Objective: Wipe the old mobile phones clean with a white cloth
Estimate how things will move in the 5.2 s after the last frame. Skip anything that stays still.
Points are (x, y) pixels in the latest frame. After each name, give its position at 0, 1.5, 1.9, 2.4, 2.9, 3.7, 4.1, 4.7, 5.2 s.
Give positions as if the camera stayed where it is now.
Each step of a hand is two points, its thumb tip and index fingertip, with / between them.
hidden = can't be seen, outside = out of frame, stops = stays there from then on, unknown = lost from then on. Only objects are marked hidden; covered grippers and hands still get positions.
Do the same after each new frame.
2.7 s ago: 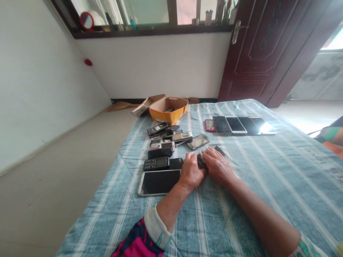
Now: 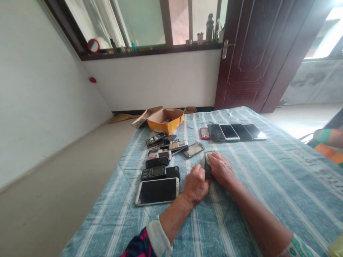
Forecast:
small white cloth: (208, 155) hidden hidden hidden hidden hidden hidden hidden (213, 161)
right hand: (211, 160)/(206, 159) (212, 162)/(206, 160) (212, 160)/(208, 158) (214, 161)/(211, 160) (214, 163)/(212, 162) (213, 166)/(211, 164) (206, 168)/(203, 168) (208, 167)/(202, 165) (216, 164)/(209, 161)

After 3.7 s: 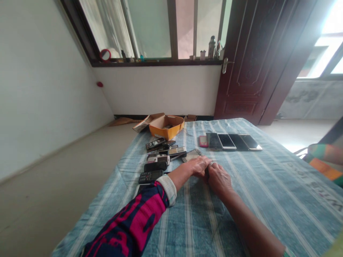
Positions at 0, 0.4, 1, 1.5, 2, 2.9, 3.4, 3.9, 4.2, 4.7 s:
black smartphone: (208, 171) (202, 174) (202, 176) (203, 176) (201, 178) stops
small white cloth: hidden hidden hidden (210, 168) (202, 170) (208, 173) (207, 173) (204, 173) (204, 173) (208, 172)
left hand: (206, 181)/(212, 167) (205, 184)/(201, 168) (205, 182)/(197, 172) (209, 187)/(197, 174) (202, 186)/(197, 175) (202, 187)/(197, 177) stops
right hand: (210, 173)/(209, 171) (203, 175)/(201, 175) (205, 175)/(200, 172) (213, 172)/(207, 169) (206, 177)/(198, 173) (213, 182)/(204, 176) (214, 182)/(204, 175) (211, 182)/(200, 175) (211, 182)/(200, 176) (214, 181)/(204, 175)

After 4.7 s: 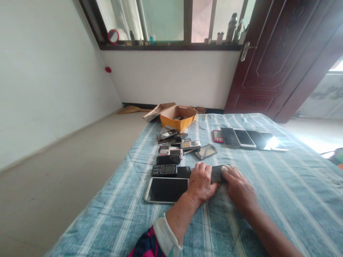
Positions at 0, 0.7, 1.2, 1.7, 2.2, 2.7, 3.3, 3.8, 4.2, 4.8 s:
small white cloth: (224, 169) (221, 174) (227, 172) (222, 173) (223, 172) (218, 173) (226, 171) (215, 174) (225, 172) (215, 174)
left hand: (218, 183)/(212, 175) (215, 182)/(212, 174) (218, 184)/(212, 174) (217, 182)/(212, 175) (218, 184)/(212, 174) (215, 180)/(212, 173) (216, 185)/(212, 175) (208, 183)/(212, 171) stops
right hand: (231, 179)/(220, 171) (229, 187)/(218, 178) (235, 183)/(224, 173) (230, 183)/(220, 175) (231, 184)/(219, 173) (222, 185)/(213, 178) (234, 181)/(224, 175) (218, 185)/(209, 178) (230, 182)/(220, 175) (221, 186)/(210, 179)

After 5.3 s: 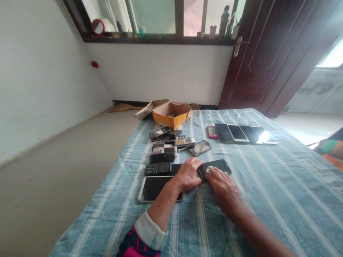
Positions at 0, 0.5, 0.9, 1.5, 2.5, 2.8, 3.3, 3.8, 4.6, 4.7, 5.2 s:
small white cloth: (209, 170) (207, 171) (222, 167) (214, 169) (214, 166) (213, 166) (211, 163) (210, 163) (207, 165) (208, 164) hidden
right hand: (215, 181)/(205, 174) (212, 182)/(203, 175) (230, 176)/(218, 170) (216, 180)/(208, 174) (220, 173)/(210, 170) (218, 173)/(209, 170) (214, 166)/(209, 166) (201, 172)/(197, 172) stops

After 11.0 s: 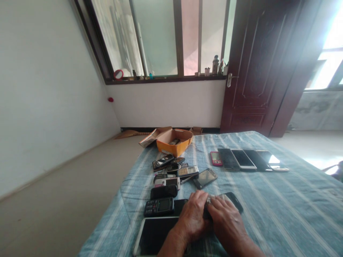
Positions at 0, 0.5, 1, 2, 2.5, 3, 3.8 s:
small white cloth: (210, 201) (210, 201) (215, 200) (224, 199) (240, 195) (229, 197) (215, 199)
right hand: (209, 211)/(204, 207) (211, 210)/(205, 207) (216, 209)/(211, 210) (208, 213)/(202, 211) (229, 201)/(221, 202) (218, 209)/(208, 208) (219, 208)/(213, 212)

